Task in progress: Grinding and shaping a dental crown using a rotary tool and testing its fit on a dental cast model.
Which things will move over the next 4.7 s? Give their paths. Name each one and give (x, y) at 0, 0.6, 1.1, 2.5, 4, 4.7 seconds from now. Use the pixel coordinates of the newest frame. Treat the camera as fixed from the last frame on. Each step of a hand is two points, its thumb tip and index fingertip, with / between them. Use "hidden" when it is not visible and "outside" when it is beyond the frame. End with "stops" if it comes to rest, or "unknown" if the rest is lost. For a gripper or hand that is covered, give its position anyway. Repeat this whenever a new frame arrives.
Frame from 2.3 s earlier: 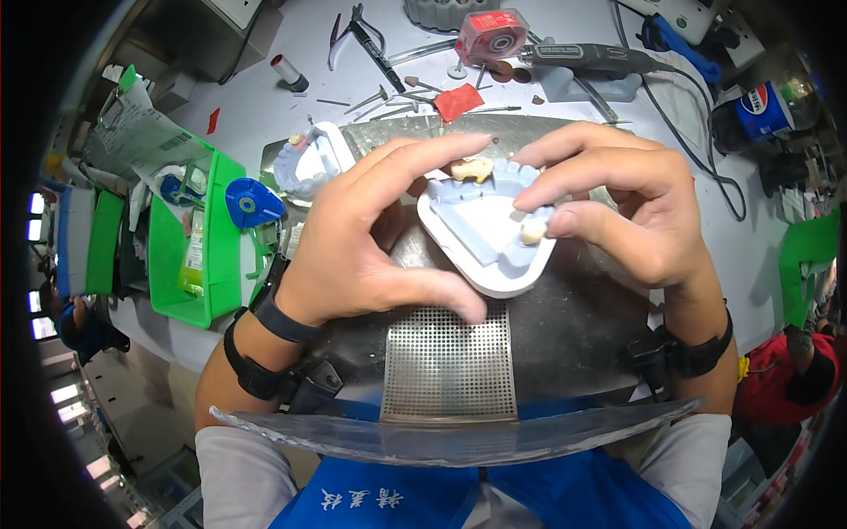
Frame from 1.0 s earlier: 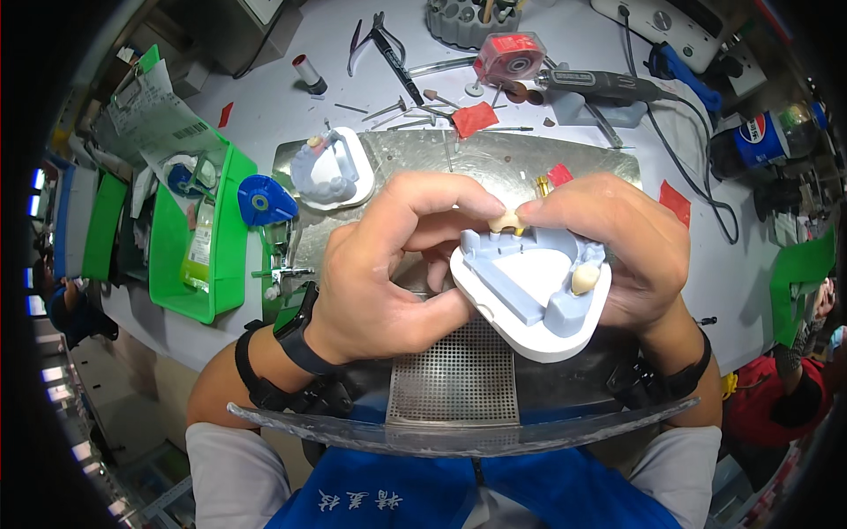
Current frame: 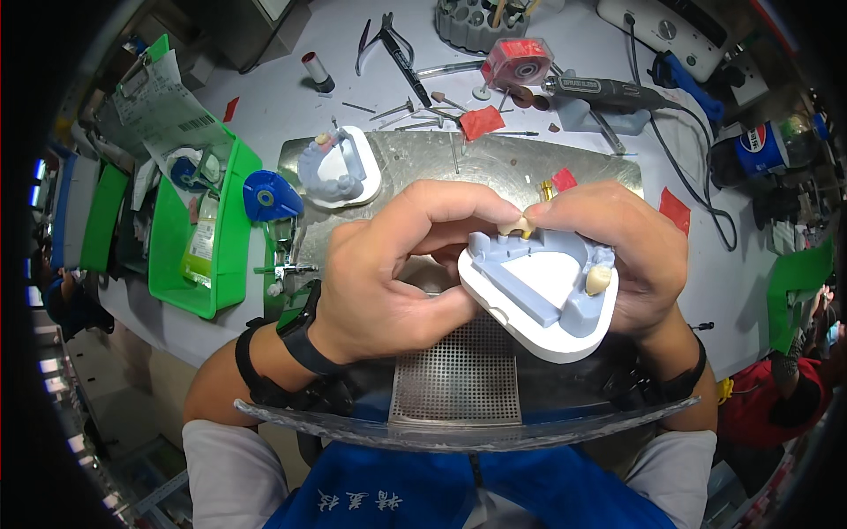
blue dental cast on white base: (540, 287) (542, 285) (540, 281) (538, 287) (493, 248) (496, 248)
left hand: (495, 277)/(504, 204) (492, 281)/(491, 193) (486, 286)/(485, 215) (487, 269)/(495, 198) (501, 288)/(497, 214) (499, 293)/(502, 213)
right hand: (519, 288)/(539, 209) (518, 282)/(542, 213) (521, 280)/(547, 206) (518, 280)/(543, 208) (524, 263)/(531, 207) (522, 264)/(529, 208)

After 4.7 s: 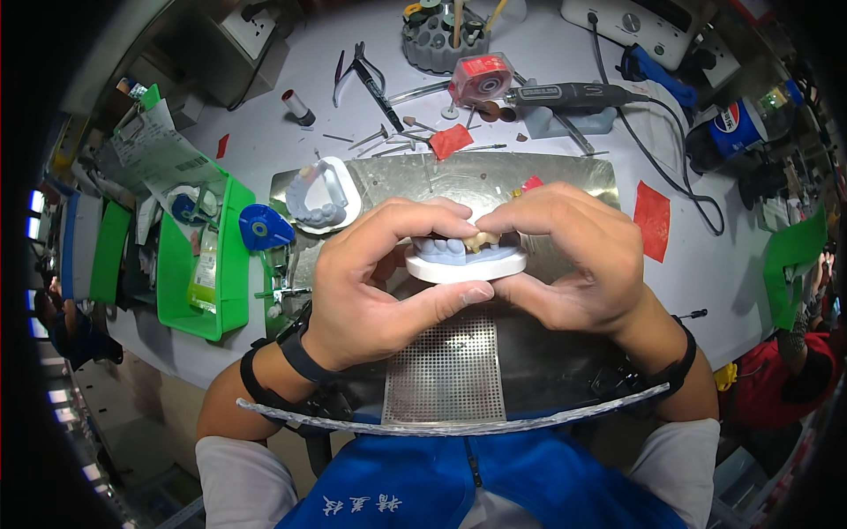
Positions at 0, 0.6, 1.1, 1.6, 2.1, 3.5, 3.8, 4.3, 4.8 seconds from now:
blue dental cast on white base: (466, 258) (467, 258) (470, 262) (468, 264) (468, 259) (494, 269) (494, 299) (493, 289) (466, 244)
ivory dental crown bridge: (482, 239) (482, 242) (483, 247) (483, 247) (484, 242) (488, 210) (486, 234) (483, 231) (460, 204)
left hand: (474, 299)/(467, 226) (476, 298)/(465, 232) (480, 305)/(460, 232) (477, 302)/(462, 237) (474, 301)/(460, 234) (458, 291)/(475, 258) (464, 281)/(471, 219) (471, 293)/(470, 216) (465, 301)/(455, 192)
right hand: (495, 271)/(489, 219) (494, 281)/(485, 223) (499, 280)/(493, 226) (496, 279)/(495, 229) (501, 271)/(487, 222) (497, 252)/(510, 208) (493, 279)/(501, 230) (502, 263)/(500, 225) (519, 234)/(480, 196)

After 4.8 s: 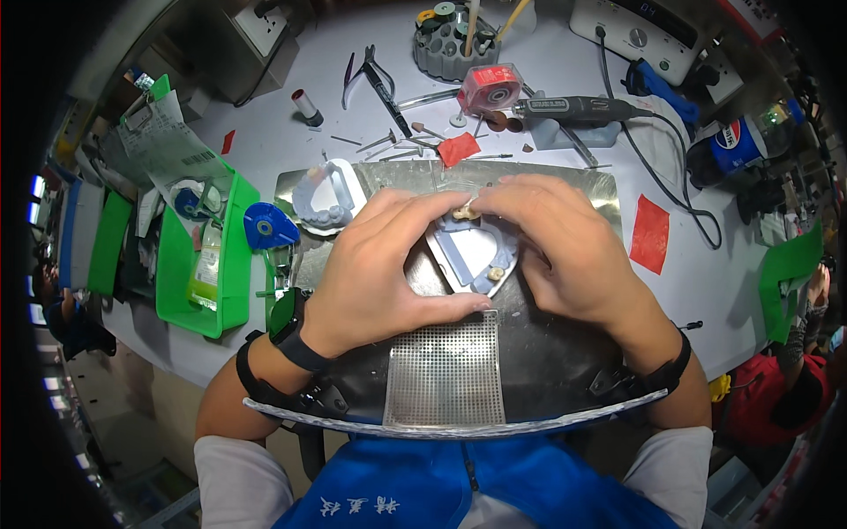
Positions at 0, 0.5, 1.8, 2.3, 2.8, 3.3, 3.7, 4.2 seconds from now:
blue dental cast on white base: (472, 251) (471, 258) (471, 263) stops
ivory dental crown bridge: (466, 212) (467, 220) (464, 223) (464, 223) (451, 207) (448, 199) (471, 245) (480, 251)
dark gray rotary handpiece: (573, 108) (573, 108) (573, 108) (573, 108) (573, 108) (575, 108) (654, 221) (620, 284)
left hand: (467, 307)/(462, 200) (459, 235)/(464, 204) (464, 242)/(463, 221) (460, 236)/(460, 220) (450, 218)/(447, 204) (426, 196)/(465, 183) (446, 235)/(489, 224) (453, 235)/(498, 230)
right hand: (522, 244)/(487, 205) (491, 310)/(499, 248) (488, 296)/(510, 265) (487, 300)/(506, 266) (482, 296)/(493, 258) (596, 95)/(571, 117) (638, 210)/(609, 163) (579, 276)/(567, 235)

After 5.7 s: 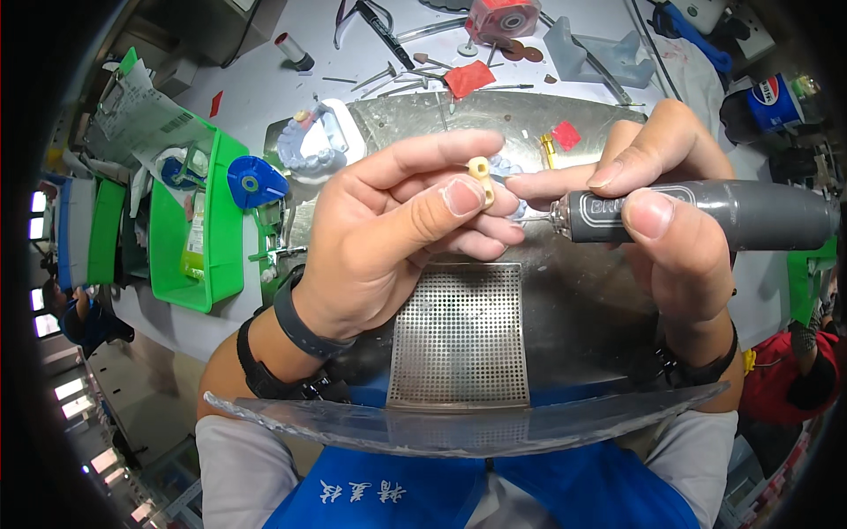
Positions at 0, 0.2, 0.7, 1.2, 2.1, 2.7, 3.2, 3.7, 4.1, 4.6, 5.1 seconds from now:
ivory dental crown bridge: (482, 181) (485, 187) (490, 191) (488, 192) (485, 184) (499, 194) stops
dark gray rotary handpiece: (695, 216) (685, 222) (671, 225) (673, 225) (697, 218) (691, 230) (687, 243) (689, 232) (696, 228) (696, 242) (688, 253)
left hand: (453, 189)/(493, 147) (449, 183)/(485, 142) (459, 174)/(491, 141) (454, 185)/(497, 147) (460, 202)/(468, 151) (469, 209)/(510, 164) (482, 215)/(508, 172) (475, 218)/(510, 174) (469, 210)/(511, 173) (472, 200)/(506, 165) (483, 206)/(505, 173)
right hand: (656, 199)/(616, 179) (649, 211)/(609, 172) (620, 212)/(600, 177) (617, 214)/(599, 181) (660, 207)/(634, 150) (632, 210)/(612, 167) (609, 226)/(598, 194) (616, 210)/(603, 183) (632, 211)/(614, 170) (621, 225)/(609, 179) (585, 221)/(590, 202)

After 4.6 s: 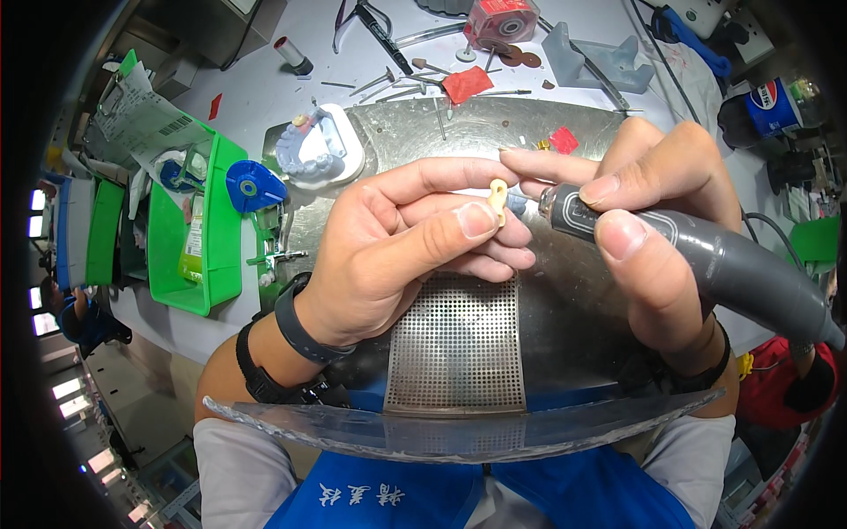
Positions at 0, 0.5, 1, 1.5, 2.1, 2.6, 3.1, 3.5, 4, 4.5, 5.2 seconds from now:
dark gray rotary handpiece: (691, 251) (683, 261) (686, 257) (691, 248) (694, 257) (687, 264) (681, 270) (682, 262) (695, 248) (688, 269) (682, 275)
left hand: (469, 207)/(503, 171) (480, 213)/(503, 179) (483, 215)/(504, 177) (477, 210)/(502, 173) (472, 211)/(496, 170) (476, 218)/(497, 172) (481, 225)/(502, 182) (479, 225)/(504, 182) (464, 211)/(498, 176) (467, 214)/(494, 177) (472, 218)/(491, 181)
right hand: (617, 233)/(605, 187) (581, 228)/(586, 209) (582, 229)/(594, 214) (609, 220)/(603, 196) (608, 234)/(602, 200) (601, 248)/(596, 218) (584, 238)/(580, 216) (586, 240)/(583, 218) (623, 234)/(606, 191) (607, 261)/(598, 211) (587, 258)/(582, 219)

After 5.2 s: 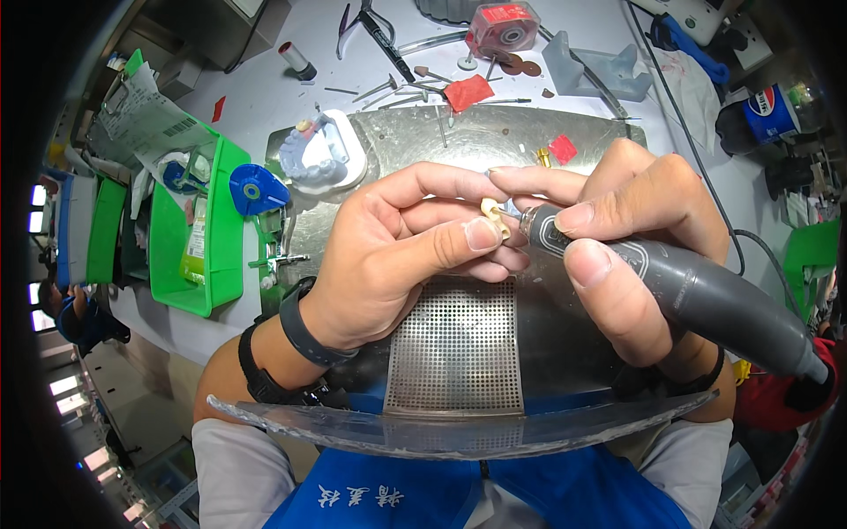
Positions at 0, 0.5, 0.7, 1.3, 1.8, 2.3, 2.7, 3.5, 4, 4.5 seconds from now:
ivory dental crown bridge: (494, 218) (495, 217) (495, 217) (489, 211) (481, 190) (475, 175) stops
dark gray rotary handpiece: (675, 280) (671, 292) (668, 290) (697, 206) (604, 58) (595, 50) stops
left hand: (471, 225)/(490, 188) (476, 229)/(488, 190) (474, 229)/(486, 190) (476, 230)/(490, 185) (455, 308)/(485, 301) (462, 187)/(466, 163) (459, 199)/(461, 164) (303, 151)/(316, 136) (376, 174)/(383, 158) (455, 162)/(459, 150)
right hand: (582, 264)/(578, 226) (571, 259)/(573, 232) (571, 263)/(574, 237) (639, 167)/(616, 161) (621, 50)/(591, 76) (549, 154)/(537, 162) (539, 176)/(531, 178) (521, 158)/(515, 152) (517, 160)/(516, 156) (512, 155)/(505, 153)

